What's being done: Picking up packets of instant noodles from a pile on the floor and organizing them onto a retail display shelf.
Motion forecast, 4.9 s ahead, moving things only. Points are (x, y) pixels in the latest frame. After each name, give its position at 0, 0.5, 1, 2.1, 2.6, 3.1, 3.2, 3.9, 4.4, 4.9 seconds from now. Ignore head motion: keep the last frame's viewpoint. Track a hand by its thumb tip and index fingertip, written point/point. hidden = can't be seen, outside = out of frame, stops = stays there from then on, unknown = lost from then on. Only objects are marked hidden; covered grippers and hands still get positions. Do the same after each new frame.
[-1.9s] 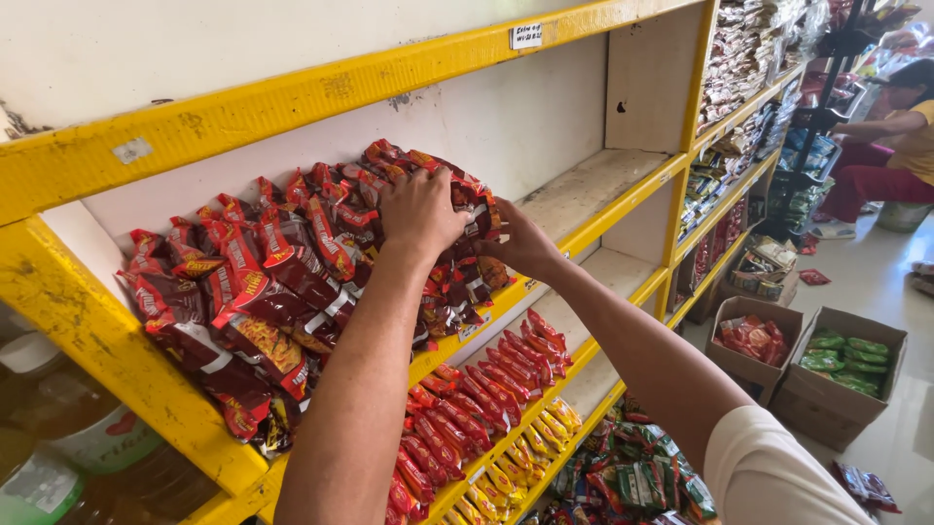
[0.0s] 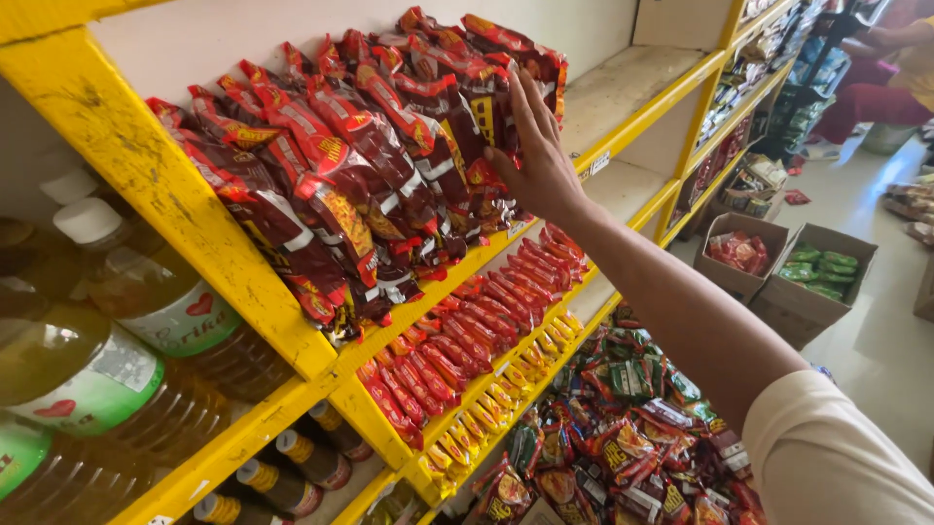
right hand: (489, 151)/(516, 73) (533, 172)/(537, 102) (720, 332)/(706, 299) outside outside outside outside outside outside outside

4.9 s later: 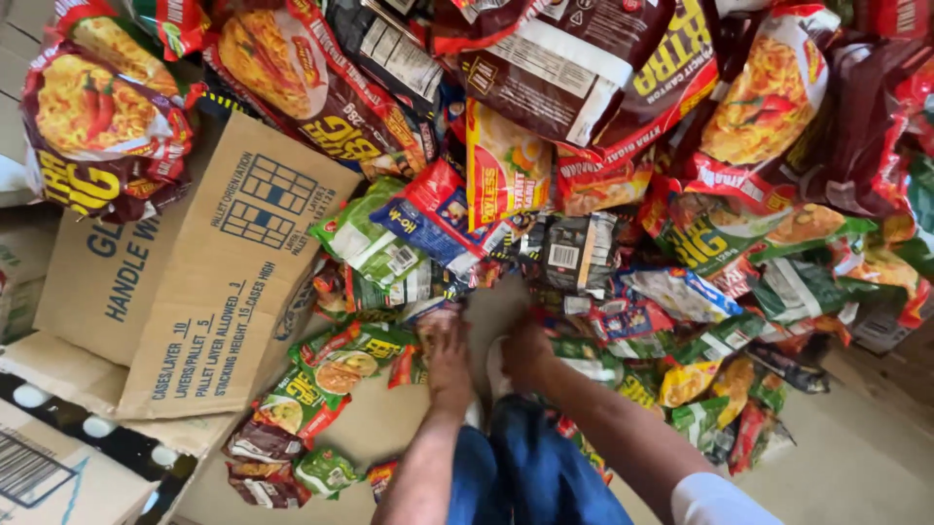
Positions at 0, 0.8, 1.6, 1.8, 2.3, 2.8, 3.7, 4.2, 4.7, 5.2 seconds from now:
maroon Extra Big noodle packet: (482, 15) (482, 15) (482, 15) (482, 15) (482, 15) (482, 15) (511, 63) (599, 102) hidden hidden
left hand: (467, 357)/(464, 327) (425, 396)/(415, 379) (460, 321)/(463, 296) (448, 339)/(450, 307) (459, 350)/(453, 306) (436, 203)/(444, 214) outside outside unknown
right hand: (509, 372)/(520, 351) (605, 413)/(589, 385) (537, 319)/(526, 289) (551, 339)/(540, 313) (586, 336)/(588, 309) (637, 214)/(647, 248) outside unknown

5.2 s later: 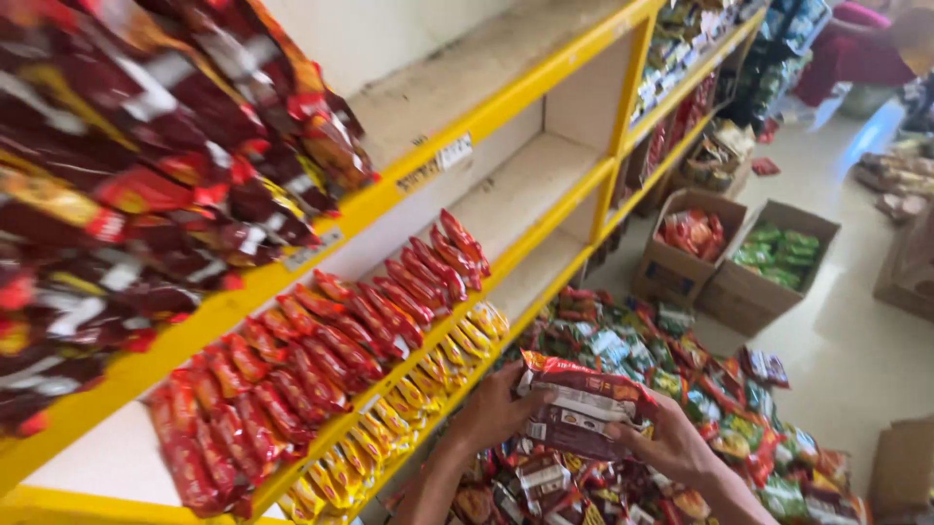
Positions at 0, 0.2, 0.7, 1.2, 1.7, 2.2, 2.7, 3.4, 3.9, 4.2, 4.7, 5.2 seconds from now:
maroon Extra Big noodle packet: (584, 408) (558, 345) (458, 145) (435, 41) (377, 75) (357, 91) (358, 97) (370, 118) (351, 112) (339, 108) stops
left hand: (552, 397)/(546, 378) (524, 336)/(512, 321) (430, 132)/(414, 115) (397, 33)/outside (367, 92)/(361, 80) (376, 131)/(364, 112) (378, 134)/(360, 118) (366, 139)/(358, 124) (381, 128)/(375, 112) (397, 90)/(394, 75) (498, 300)/(487, 286) outside/(542, 514)
right hand: (607, 429)/(599, 400) (582, 369)/(576, 331) (485, 167)/(492, 139) (448, 67)/(462, 54) (394, 97)/(402, 84) (391, 135)/(394, 110) (396, 147)/(393, 118) (401, 156)/(391, 128) (381, 146)/(383, 125) (405, 128)/(400, 91) (508, 251)/(501, 230) (570, 461)/(567, 447)

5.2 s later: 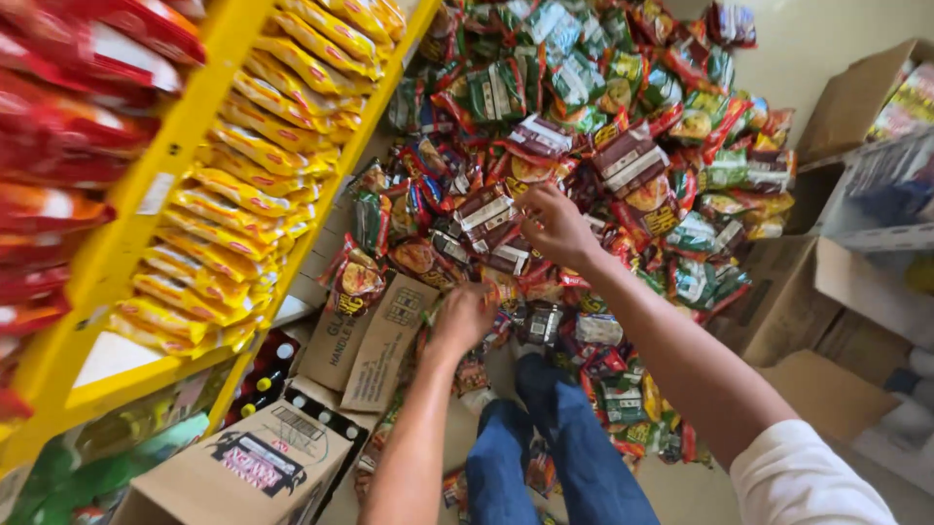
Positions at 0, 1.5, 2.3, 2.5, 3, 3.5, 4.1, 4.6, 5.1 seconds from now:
maroon Extra Big noodle packet: (486, 219) (511, 259) (466, 272) (443, 248) outside hidden hidden hidden outside
left hand: (496, 304)/(491, 287) (480, 249)/(478, 256) (424, 210)/(430, 211) (384, 166)/(402, 168) unknown
right hand: (522, 228)/(516, 207) (543, 231)/(545, 254) (522, 224)/(513, 204) (510, 207)/(491, 164) outside unknown

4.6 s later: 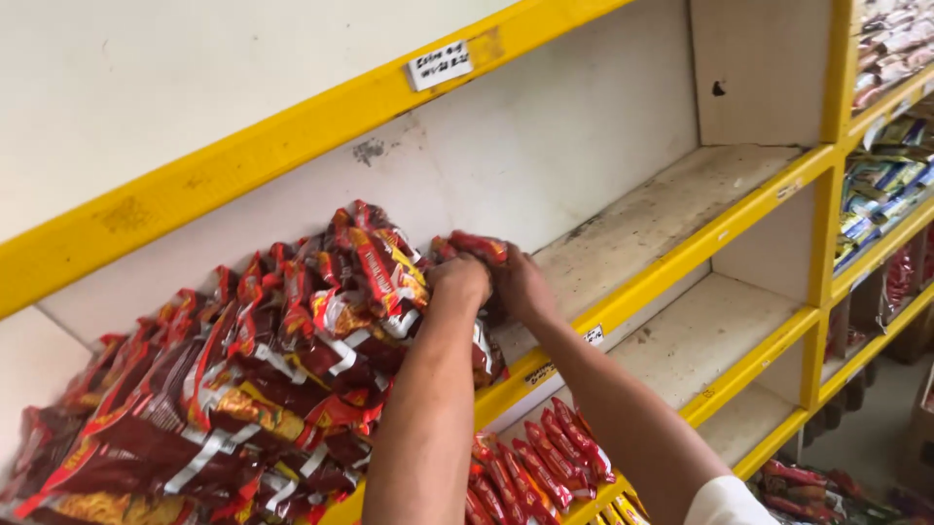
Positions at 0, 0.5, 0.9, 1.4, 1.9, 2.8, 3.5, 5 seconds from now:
maroon Extra Big noodle packet: (482, 257) (508, 267) (499, 280) (481, 264) (484, 257) (478, 251) hidden hidden
left hand: (479, 288)/(466, 255) (484, 298)/(464, 272) (475, 303)/(455, 281) (481, 299)/(462, 281) (478, 284)/(459, 269) (482, 290)/(473, 247) (489, 275)/(486, 255) outside
right hand: (499, 266)/(507, 245) (508, 280)/(513, 248) (501, 283)/(509, 272) (491, 282)/(502, 275) (481, 300)/(500, 275) (479, 290)/(494, 269) (489, 278)/(501, 265) outside

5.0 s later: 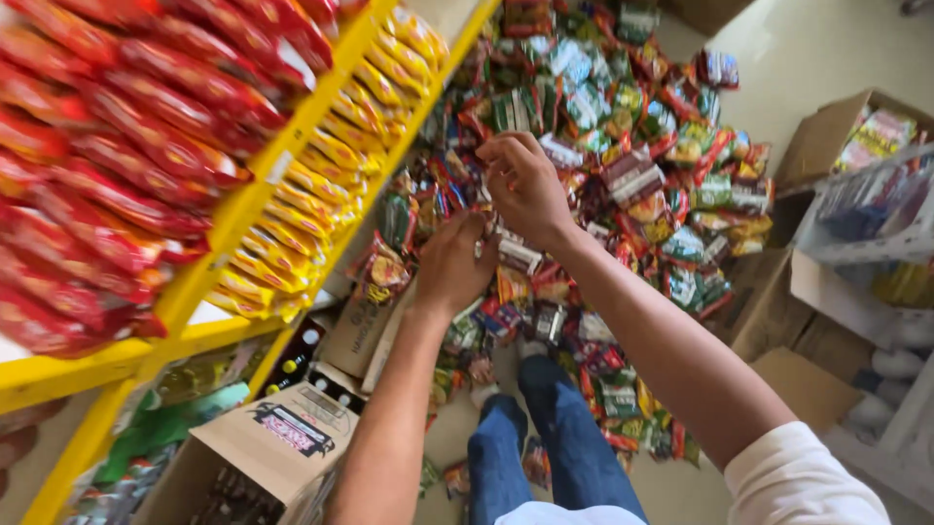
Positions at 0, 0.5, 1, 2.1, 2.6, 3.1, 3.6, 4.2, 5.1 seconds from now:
maroon Extra Big noodle packet: (517, 254) (517, 254) (517, 254) (535, 260) (540, 268) (540, 274) (548, 251) (589, 135) hidden
left hand: (492, 236)/(482, 216) (519, 305)/(515, 302) (527, 291)/(513, 287) (509, 260)/(512, 268) (519, 268)/(520, 251) (514, 255)/(518, 272) (539, 237)/(532, 231) (571, 131)/(539, 123) unknown
right hand: (493, 168)/(482, 153) (554, 277)/(550, 267) (559, 289)/(557, 278) (555, 258)/(563, 248) (569, 260)/(562, 266) (555, 264)/(560, 274) (577, 241)/(568, 233) (649, 127)/(627, 98) unknown

